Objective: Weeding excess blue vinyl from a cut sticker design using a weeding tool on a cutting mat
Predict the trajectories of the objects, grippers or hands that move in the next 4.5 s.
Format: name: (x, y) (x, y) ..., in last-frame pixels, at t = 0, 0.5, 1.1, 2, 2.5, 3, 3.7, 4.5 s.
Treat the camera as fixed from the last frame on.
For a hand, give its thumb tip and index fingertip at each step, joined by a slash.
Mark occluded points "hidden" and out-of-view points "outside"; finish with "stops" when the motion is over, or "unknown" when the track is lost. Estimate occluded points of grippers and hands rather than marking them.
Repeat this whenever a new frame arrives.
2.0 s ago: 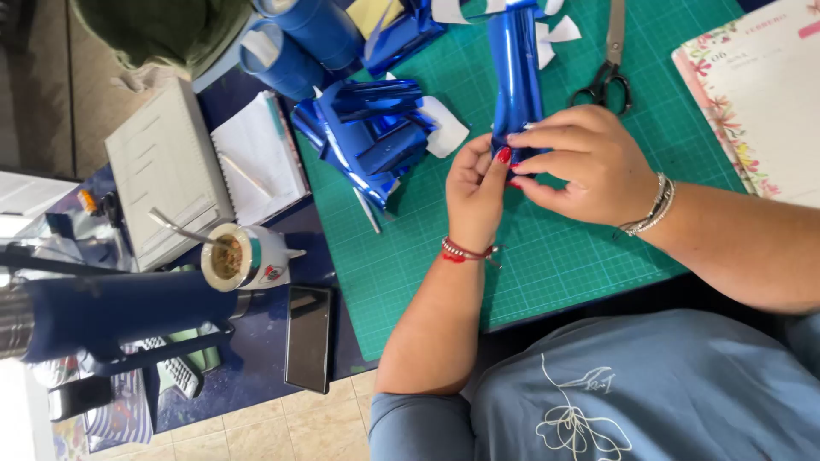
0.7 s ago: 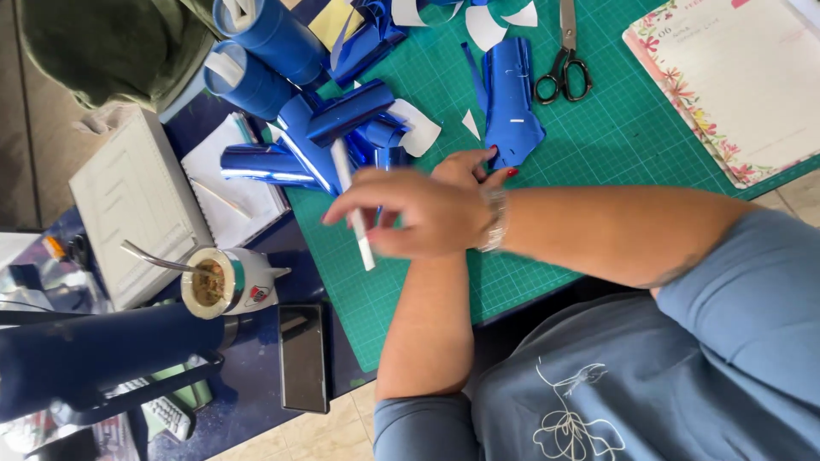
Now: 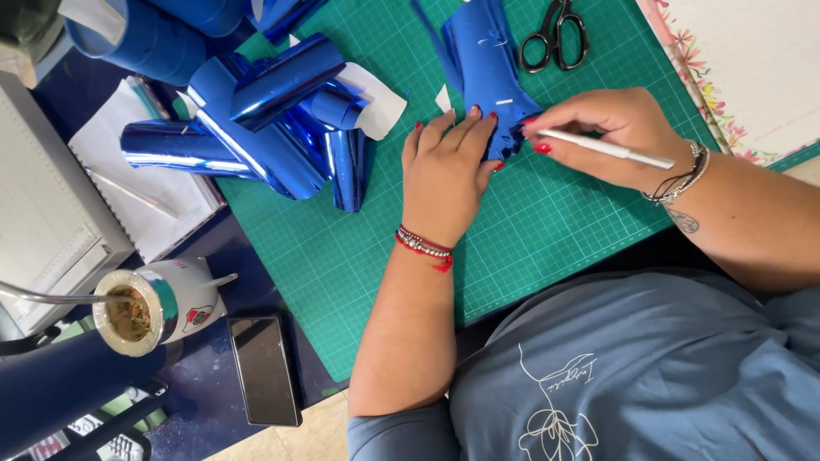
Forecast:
blue vinyl sticker sheet with white backing: (487, 74) (488, 82) (489, 88) (487, 87) (486, 88) (484, 89) (475, 88) (474, 93)
silver craft knife: (600, 147) (588, 139) (566, 156) (574, 134) hidden hidden (590, 149) (588, 185)
left hand: (497, 165)/(489, 114) (497, 166)/(491, 129) (494, 168)/(489, 130) (495, 169)/(488, 132) (494, 169)/(486, 133) (495, 170)/(489, 132) (478, 167)/(504, 141) (483, 169)/(505, 141)
right hand: (540, 147)/(531, 126) (536, 129)/(518, 123) (545, 151)/(536, 142) (547, 115)/(561, 99) unknown

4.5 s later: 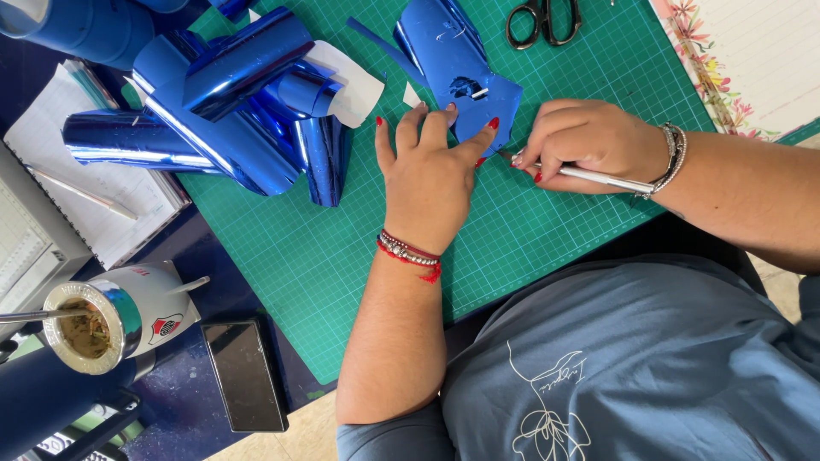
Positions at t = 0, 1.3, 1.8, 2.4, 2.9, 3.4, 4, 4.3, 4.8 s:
silver craft knife: (580, 173) (580, 171) (580, 163) (590, 155) (590, 155) (588, 155) (571, 126) (516, 65) (500, 73)
left hand: (469, 158)/(492, 127) (471, 160)/(493, 130) (480, 151)/(487, 137) (475, 134)/(486, 128) (470, 125)/(474, 116) (469, 117)/(462, 109) (464, 119)/(462, 105) (465, 113)/(459, 102) (469, 110)/(461, 98)
right hand: (528, 184)/(546, 180) (526, 184)/(544, 180) (521, 158)/(541, 168) (530, 147)/(548, 160) (532, 144)/(548, 157) (533, 145)/(547, 157) (558, 89)/(535, 91) (497, 92)/(501, 76) (492, 110)/(504, 102)

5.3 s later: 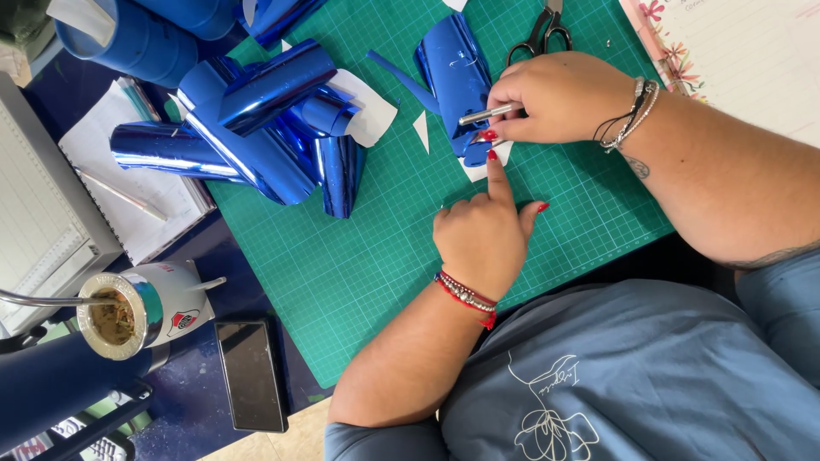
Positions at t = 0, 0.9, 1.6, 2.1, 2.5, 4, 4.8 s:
blue vinyl sticker sheet with white backing: (463, 95) (464, 93) (464, 94) (464, 94) (463, 94) (478, 105) (480, 115)
silver craft knife: (500, 110) (496, 107) (496, 113) (503, 116) (504, 110) (499, 81) (502, 71)
left hand: (540, 205)/(489, 157) (544, 206)/(493, 156) (543, 211)/(493, 155) (543, 217)/(494, 152) (538, 215)/(491, 155) (568, 235)/(520, 159) (569, 238)/(519, 164)
right hand: (496, 128)/(514, 124) (487, 126)/(490, 117) (482, 134)/(490, 130) (491, 143)/(498, 140) (494, 139)/(499, 138) (492, 112)/(497, 109) (492, 101)/(499, 96)

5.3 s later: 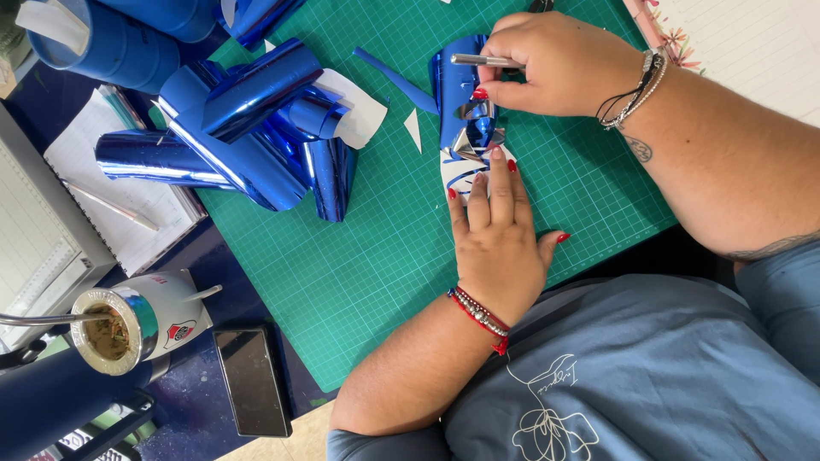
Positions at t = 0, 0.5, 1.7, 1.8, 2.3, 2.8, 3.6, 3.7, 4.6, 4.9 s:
silver craft knife: (495, 61) (495, 57) (493, 50) (492, 49) (493, 42) (499, 30) (500, 28) (501, 27) (497, 35) (502, 34)
left hand: (563, 236)/(510, 168) (564, 236)/(513, 169) (565, 237)/(515, 171) (565, 238)/(515, 172) (565, 238)/(513, 173) (565, 238)/(511, 181) (566, 239)/(509, 179) (569, 236)/(505, 173) (549, 209)/(481, 154) (544, 204)/(483, 158)
right hand: (488, 92)/(494, 83) (485, 87)/(493, 80) (481, 74)/(487, 66) (481, 72)/(488, 63) (477, 60)/(490, 54) (484, 50)/(495, 46) (489, 48)/(498, 46) (487, 50)/(499, 47) (494, 55)/(500, 58) (490, 63)/(490, 60)

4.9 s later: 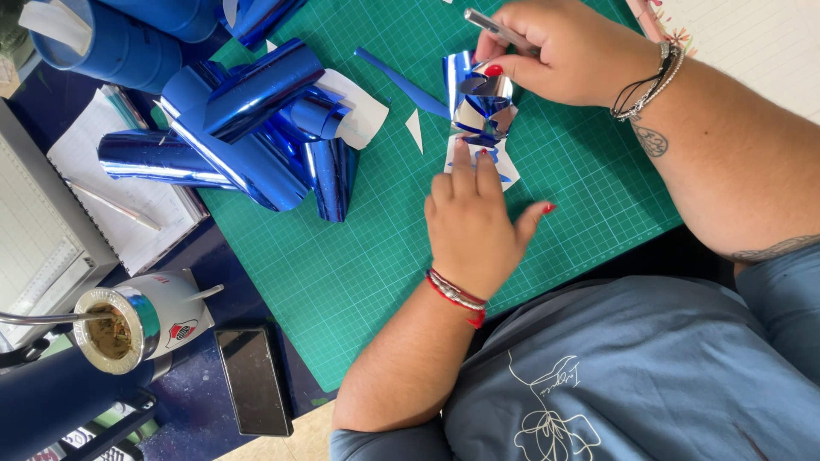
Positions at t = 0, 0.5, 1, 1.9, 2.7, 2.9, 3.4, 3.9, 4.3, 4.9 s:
blue vinyl sticker sheet with white backing: (480, 124) (503, 172) (508, 173) stops
silver craft knife: (505, 33) (489, 76) (489, 89) (517, 80) (539, 77) (543, 77) (550, 66) (560, 65) (551, 50) (543, 49)
left hand: (546, 204)/(484, 158) (499, 186)/(458, 103) (508, 201)/(463, 110) stops
right hand: (492, 63)/(492, 60) (489, 96)/(477, 94) (495, 112)/(491, 112) (528, 118)/(515, 122) (555, 115)/(562, 108) (558, 113)/(542, 117) (565, 95)/(544, 109) (562, 90)/(534, 104) (563, 83)/(551, 104) (536, 104)/(529, 98)

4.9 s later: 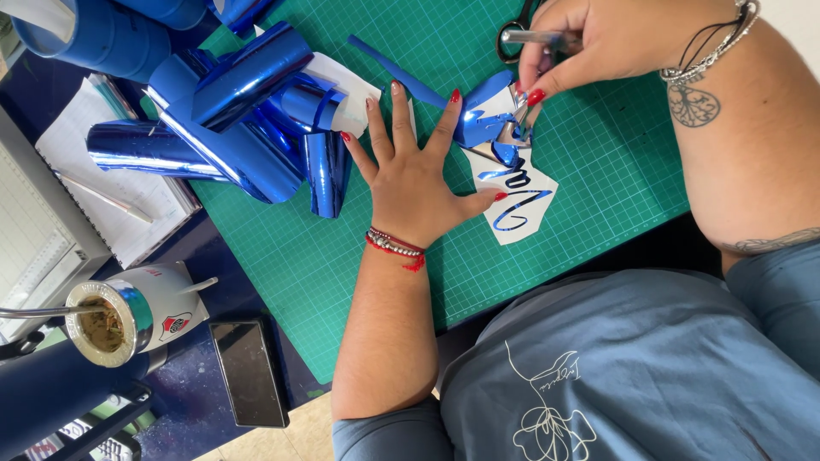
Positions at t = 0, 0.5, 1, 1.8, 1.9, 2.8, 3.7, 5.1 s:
blue vinyl sticker sheet with white backing: (505, 159) (505, 160) (503, 161) (505, 163) (505, 162) (505, 163) (493, 160) (486, 130)
silver craft knife: (541, 37) (517, 31) (508, 72) (502, 77) (502, 75) (500, 60) (511, 50) (510, 94)
left hand: (504, 197)/(456, 99) (504, 198)/(456, 100) (503, 196)/(454, 100) (505, 196)/(453, 100) (505, 196)/(453, 100) (505, 197)/(454, 100) (490, 193)/(438, 141) (499, 155)/(469, 111)
right hand: (534, 94)/(527, 88) (534, 60)/(519, 84) (516, 131)/(529, 92) (501, 97)/(509, 80) (501, 94)/(508, 78) (496, 85)/(506, 79) (506, 76)/(519, 67) (510, 117)/(525, 107)

